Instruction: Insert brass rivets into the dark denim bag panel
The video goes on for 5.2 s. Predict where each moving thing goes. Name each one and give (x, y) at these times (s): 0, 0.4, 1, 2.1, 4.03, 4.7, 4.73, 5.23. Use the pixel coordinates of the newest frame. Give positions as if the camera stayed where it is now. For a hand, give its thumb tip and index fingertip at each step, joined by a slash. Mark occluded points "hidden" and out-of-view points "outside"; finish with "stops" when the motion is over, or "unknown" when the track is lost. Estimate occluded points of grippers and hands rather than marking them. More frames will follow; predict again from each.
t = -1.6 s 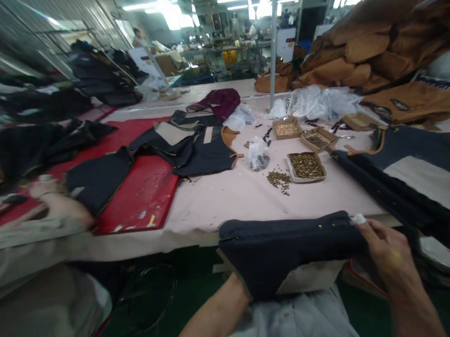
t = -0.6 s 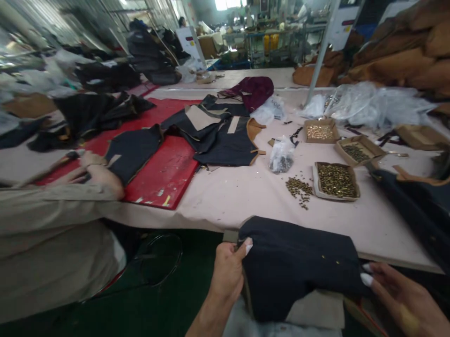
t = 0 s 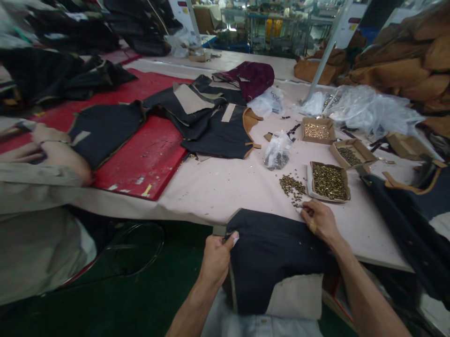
dark denim bag panel with olive trim: (278, 260) (274, 260) (269, 260) (278, 290) (286, 273) (281, 268) stops
left hand: (243, 234)/(242, 236) (241, 232)/(238, 238) (232, 228)/(230, 226) (232, 245)/(234, 247) (247, 232)/(245, 235) stops
right hand: (304, 211)/(301, 209) (302, 209)/(300, 209) (303, 212)/(300, 210) (299, 222)/(301, 220) (302, 208)/(298, 207) (304, 214)/(301, 211) (303, 214)/(301, 211) (304, 216)/(301, 215)

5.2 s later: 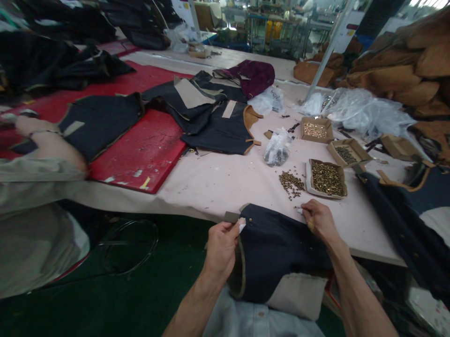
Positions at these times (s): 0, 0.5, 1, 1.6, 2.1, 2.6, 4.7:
dark denim bag panel with olive trim: (283, 257) (280, 277) (279, 278) (269, 277) (268, 280) (277, 271) hidden
left hand: (247, 220)/(245, 226) (244, 233)/(244, 238) (250, 233)/(248, 241) (252, 233)/(250, 242) (257, 234)/(257, 243) (257, 233)/(256, 240) unknown
right hand: (302, 210)/(299, 209) (305, 215)/(303, 213) (280, 236)/(274, 234) (264, 240)/(258, 243) (267, 237)/(265, 242) (286, 235)/(287, 228) outside

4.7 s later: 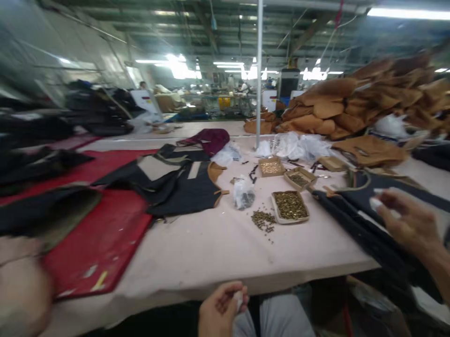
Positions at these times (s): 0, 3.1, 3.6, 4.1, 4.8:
dark denim bag panel with tan trim: (190, 187) (86, 153) (148, 264) outside outside

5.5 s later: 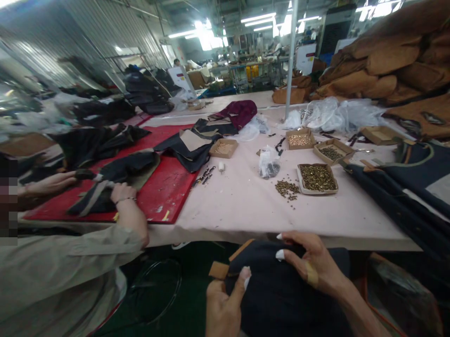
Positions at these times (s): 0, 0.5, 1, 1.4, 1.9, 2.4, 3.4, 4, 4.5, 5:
dark denim bag panel with tan trim: (285, 288) (274, 273) (269, 269) (268, 267) (268, 266) (270, 266) (274, 266) (275, 267) (276, 267) (273, 280)
left hand: (250, 271)/(249, 279) (250, 242)/(248, 246) (241, 240)/(241, 239) (239, 241)/(239, 244) (239, 241)/(238, 246) (240, 240)/(238, 242) (245, 237)/(244, 236) (247, 236)/(247, 237) (246, 238)/(246, 237) (247, 244)/(249, 246)
right hand: (285, 250)/(280, 238) (301, 206)/(295, 206) (299, 209)/(295, 211) (303, 212)/(301, 215) (299, 210)/(301, 213) (304, 211)/(303, 216) (303, 209)/(303, 211) (300, 211)/(300, 215) (302, 210)/(300, 214) (299, 217)/(301, 217)

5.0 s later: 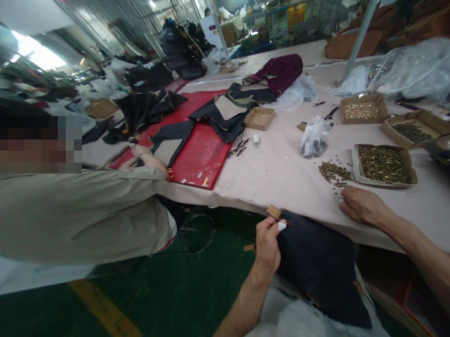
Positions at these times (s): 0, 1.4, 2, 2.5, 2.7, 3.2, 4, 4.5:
dark denim bag panel with tan trim: (316, 265) (319, 257) (317, 253) (317, 252) (315, 251) (315, 257) (314, 270) (319, 269)
left hand: (287, 222)/(288, 224) (292, 217)/(291, 225) (290, 216)/(287, 225) (290, 215)/(289, 223) (288, 216)/(287, 224) (289, 219)/(287, 226) (296, 225)/(294, 229) (300, 225)/(297, 236)
right hand: (345, 202)/(347, 204) (342, 193)/(339, 190) (343, 191)/(339, 190) (341, 190)/(338, 190) (344, 187)/(341, 189) (345, 192)/(344, 193) (304, 231)/(300, 231) (309, 227)/(311, 230)

